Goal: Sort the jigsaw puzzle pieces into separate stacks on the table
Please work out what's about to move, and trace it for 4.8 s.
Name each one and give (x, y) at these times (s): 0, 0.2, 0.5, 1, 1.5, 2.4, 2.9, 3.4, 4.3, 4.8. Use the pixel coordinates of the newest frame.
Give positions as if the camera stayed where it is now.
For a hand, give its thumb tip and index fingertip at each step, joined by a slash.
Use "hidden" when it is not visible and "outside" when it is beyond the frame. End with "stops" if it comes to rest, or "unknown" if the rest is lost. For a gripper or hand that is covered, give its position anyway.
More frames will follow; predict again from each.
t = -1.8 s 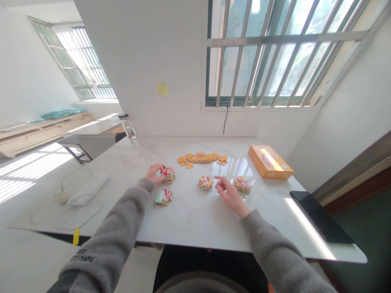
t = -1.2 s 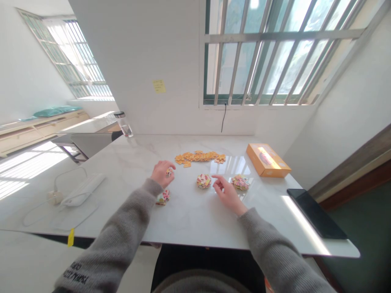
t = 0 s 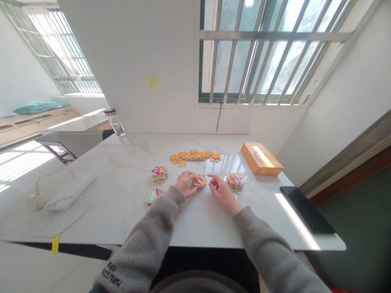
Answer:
white, red and yellow puzzle piece: (200, 179) (204, 183) (205, 182) (205, 181) (186, 176) (159, 170) (158, 170) (158, 170) (158, 170) hidden
cream patterned puzzle piece: hidden hidden hidden hidden (199, 179) (199, 179) (199, 179) (201, 179) (200, 181) (161, 169)
left hand: (197, 187)/(197, 184) (198, 192)/(200, 189) (198, 186)/(202, 186) (199, 189)/(203, 183) (177, 184)/(180, 182) (152, 176)/(153, 173) (179, 180)/(183, 175) (196, 187)/(199, 182) (193, 188)/(195, 185) (157, 174)/(158, 170)

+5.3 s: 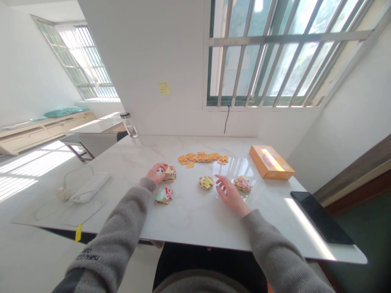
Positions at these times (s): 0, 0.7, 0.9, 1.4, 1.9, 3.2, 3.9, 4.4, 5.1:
yellow-green puzzle piece: (206, 181) (206, 181) (207, 182) (206, 182) (211, 187) (245, 181) stops
orange, white and red puzzle piece: hidden hidden hidden hidden hidden (207, 181) (217, 187) (217, 193) (169, 168)
left hand: (164, 175)/(165, 171) (206, 187)/(204, 181) (208, 188)/(206, 181) (203, 188)/(203, 180) (205, 194)/(208, 185) (204, 186)/(204, 180) (212, 197)/(215, 189) (210, 197)/(215, 193) (164, 172)/(164, 168)
right hand: (218, 187)/(215, 177) (219, 188)/(214, 179) (219, 188)/(214, 179) (219, 188)/(214, 179) (214, 192)/(211, 181) (231, 188)/(227, 184) (225, 185)/(222, 179) (225, 186)/(223, 178) (226, 187)/(225, 176)

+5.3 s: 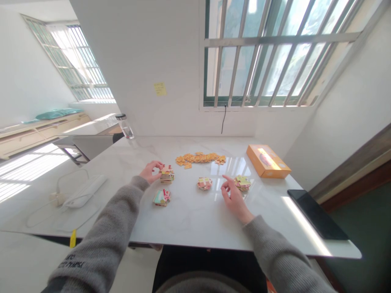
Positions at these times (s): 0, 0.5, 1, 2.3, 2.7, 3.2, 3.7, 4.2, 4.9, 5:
yellow and salmon puzzle piece: (205, 181) (205, 181) (205, 181) (217, 191) (216, 193) (177, 192) (163, 196) stops
left hand: (161, 174)/(160, 171) (163, 174)/(163, 170) (201, 186)/(203, 181) (213, 201)/(218, 194) (213, 199)/(214, 195) (175, 198)/(176, 193) (159, 203)/(158, 198) (191, 196)/(194, 191) (203, 196)/(204, 189) (203, 195)/(204, 188)
right hand: (224, 188)/(222, 177) (224, 189)/(221, 178) (222, 190)/(218, 182) (223, 186)/(220, 178) (223, 186)/(221, 178) (222, 191)/(218, 181) (221, 192)/(217, 182) (220, 193)/(214, 188) stops

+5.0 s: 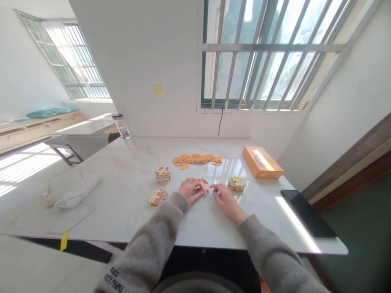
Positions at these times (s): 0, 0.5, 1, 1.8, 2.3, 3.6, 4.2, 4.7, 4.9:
pink and red puzzle piece: (203, 186) (206, 188) (206, 190) (210, 190) (237, 180) (237, 181) (237, 181) hidden hidden
pale pink puzzle piece with red patch: hidden hidden hidden hidden (203, 185) (206, 183) (202, 189) (216, 180) (237, 179)
left hand: (200, 195)/(201, 189) (206, 197)/(206, 188) (208, 199)/(207, 188) (207, 196)/(208, 189) (198, 190)/(201, 183) (201, 185)/(199, 180) (200, 183)/(200, 182) (197, 184)/(198, 181) (197, 188)/(198, 183)
right hand: (216, 193)/(210, 189) (212, 186)/(212, 176) (210, 189)/(211, 174) (211, 195)/(209, 188) (241, 184)/(239, 179) (209, 190)/(209, 182) (208, 196)/(205, 191) (222, 187)/(220, 178) (241, 183)/(240, 177)

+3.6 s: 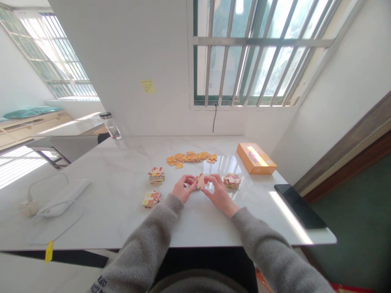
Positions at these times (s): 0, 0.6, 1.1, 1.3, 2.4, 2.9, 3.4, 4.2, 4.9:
pale pink puzzle piece with red patch: (200, 181) (196, 188) (211, 178) (231, 176) stops
brown puzzle piece with yellow stripe: hidden hidden (196, 183) (196, 183) (195, 183) (199, 181) (196, 185) (197, 183) (156, 170)
left hand: (196, 185)/(194, 179) (195, 182)/(195, 181) (192, 183)/(193, 180) (192, 187)/(192, 182) (191, 187)/(191, 184) (192, 183)/(192, 178) (192, 182)/(191, 180) (196, 191)/(198, 181) (153, 176)/(152, 174)
right hand: (204, 189)/(204, 181) (203, 196)/(200, 190) (217, 185)/(215, 177) (236, 181)/(235, 174) (199, 187)/(196, 183) (202, 187)/(201, 179) (201, 190)/(200, 174) (204, 181)/(203, 174) (204, 184)/(203, 175)

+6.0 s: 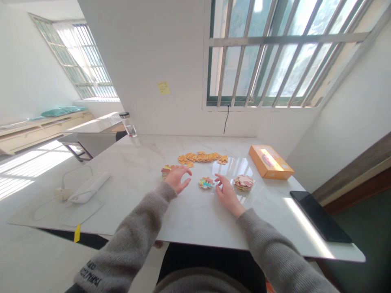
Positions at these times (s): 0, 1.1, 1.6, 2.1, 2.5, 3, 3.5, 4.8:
teal, green and orange puzzle piece: (206, 182) (206, 183) (211, 182) (211, 183) (215, 182) (246, 179) stops
mint green puzzle piece: hidden hidden hidden hidden (206, 184) (206, 184) (206, 184) (211, 190)
left hand: (189, 179)/(191, 177) (205, 181)/(201, 178) (208, 188)/(206, 183) (207, 189)/(205, 184) (207, 190)/(207, 181) (200, 186)/(202, 181) (204, 188)/(204, 182) (207, 196)/(211, 189)
right hand: (218, 186)/(214, 176) (212, 186)/(213, 175) (214, 182)/(217, 183) (215, 183)/(217, 181) (219, 188)/(218, 180) (250, 183)/(251, 179) (247, 185)/(244, 181) (214, 183)/(212, 173)

